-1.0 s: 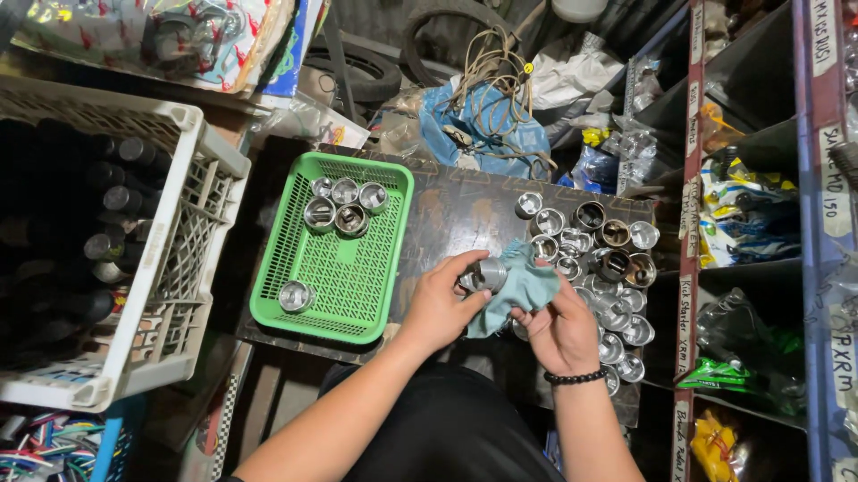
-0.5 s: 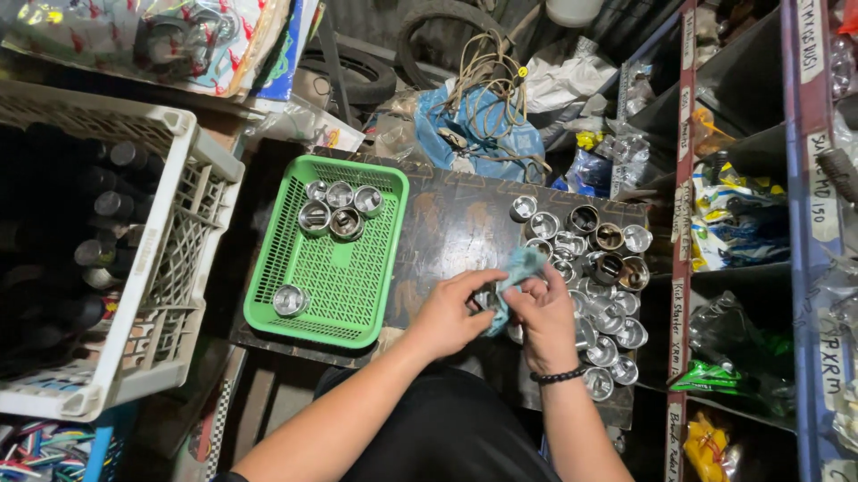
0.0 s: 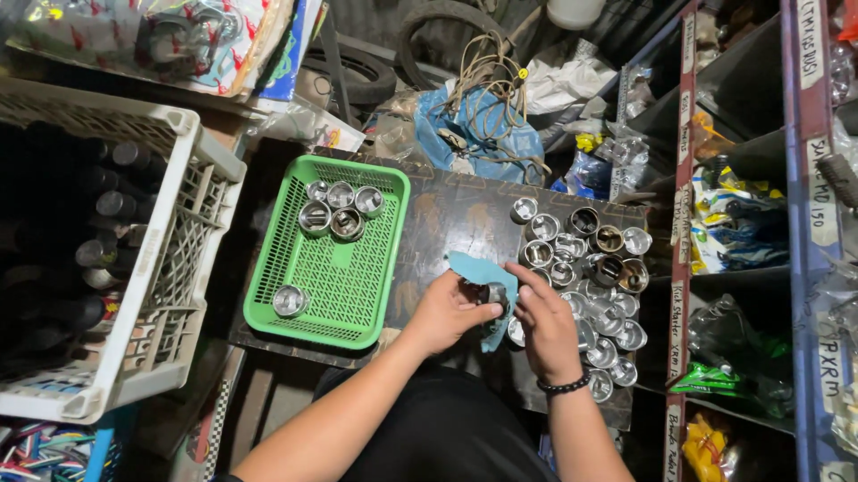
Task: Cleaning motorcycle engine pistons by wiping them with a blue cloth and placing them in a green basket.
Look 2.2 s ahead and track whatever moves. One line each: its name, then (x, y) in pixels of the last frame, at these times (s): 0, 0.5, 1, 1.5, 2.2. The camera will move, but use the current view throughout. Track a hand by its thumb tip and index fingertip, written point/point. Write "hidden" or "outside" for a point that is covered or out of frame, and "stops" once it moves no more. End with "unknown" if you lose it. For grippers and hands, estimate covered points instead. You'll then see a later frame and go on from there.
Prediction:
light blue cloth: (491, 287) (501, 321) (497, 305) (502, 298) (493, 293)
left hand: (505, 313)/(491, 275) (505, 319)/(504, 285) (492, 294)/(488, 291) (491, 286)/(487, 285) (485, 293)/(485, 298)
right hand: (524, 291)/(511, 270) (523, 297)/(515, 282) (509, 313)/(515, 295) (506, 303)/(511, 283) (500, 311)/(507, 291)

